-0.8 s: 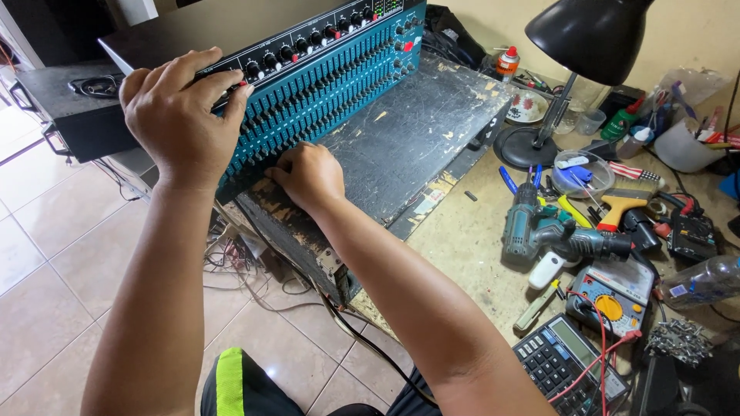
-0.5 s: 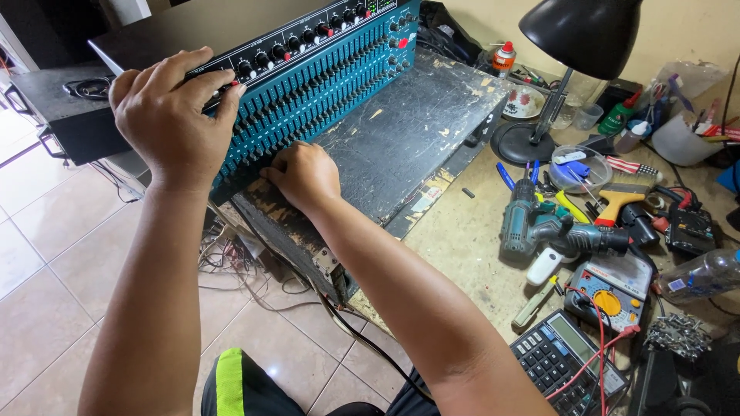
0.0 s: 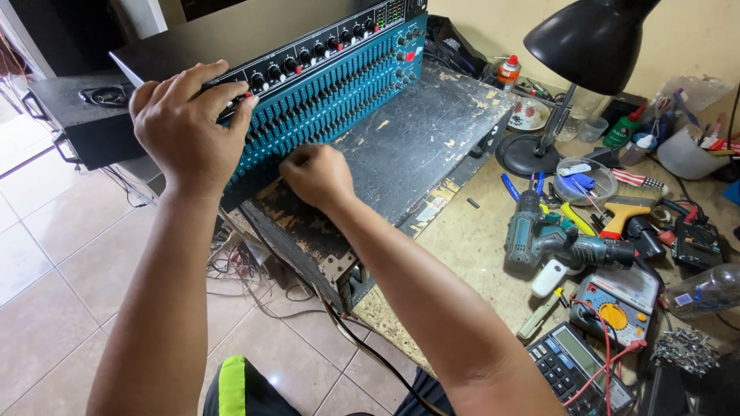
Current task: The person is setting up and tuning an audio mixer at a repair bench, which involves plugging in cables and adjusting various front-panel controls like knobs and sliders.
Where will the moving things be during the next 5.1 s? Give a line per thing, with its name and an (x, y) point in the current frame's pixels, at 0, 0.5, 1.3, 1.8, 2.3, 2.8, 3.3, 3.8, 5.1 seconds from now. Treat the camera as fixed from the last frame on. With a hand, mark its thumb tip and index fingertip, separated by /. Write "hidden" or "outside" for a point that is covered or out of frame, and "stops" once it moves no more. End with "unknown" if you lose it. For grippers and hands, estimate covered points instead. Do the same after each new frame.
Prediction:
right hand: (291, 162)/(290, 164) (420, 89)/(426, 68) (424, 95)/(416, 61) (424, 93)/(418, 63) (424, 94)/(415, 62) (419, 91)/(411, 64) (418, 90)/(415, 69) (418, 92)/(418, 60) (416, 85)/(419, 64)

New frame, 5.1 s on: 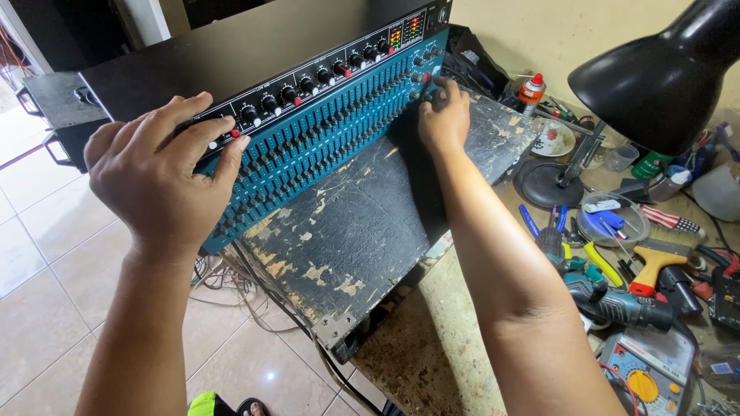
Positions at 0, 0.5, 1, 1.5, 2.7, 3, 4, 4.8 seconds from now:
left hand: (236, 121)/(226, 119) (236, 122)/(227, 120) (236, 121)/(226, 119) (236, 122)/(226, 118) (236, 122)/(222, 114) (238, 124)/(217, 107) (236, 155)/(189, 116) (216, 149)/(183, 133)
right hand: (428, 105)/(433, 82) (429, 95)/(426, 98) (415, 93)/(420, 101) (412, 95)/(419, 100) (434, 108)/(437, 83) (434, 107)/(439, 83) (379, 158)/(384, 141) (386, 152)/(384, 140)

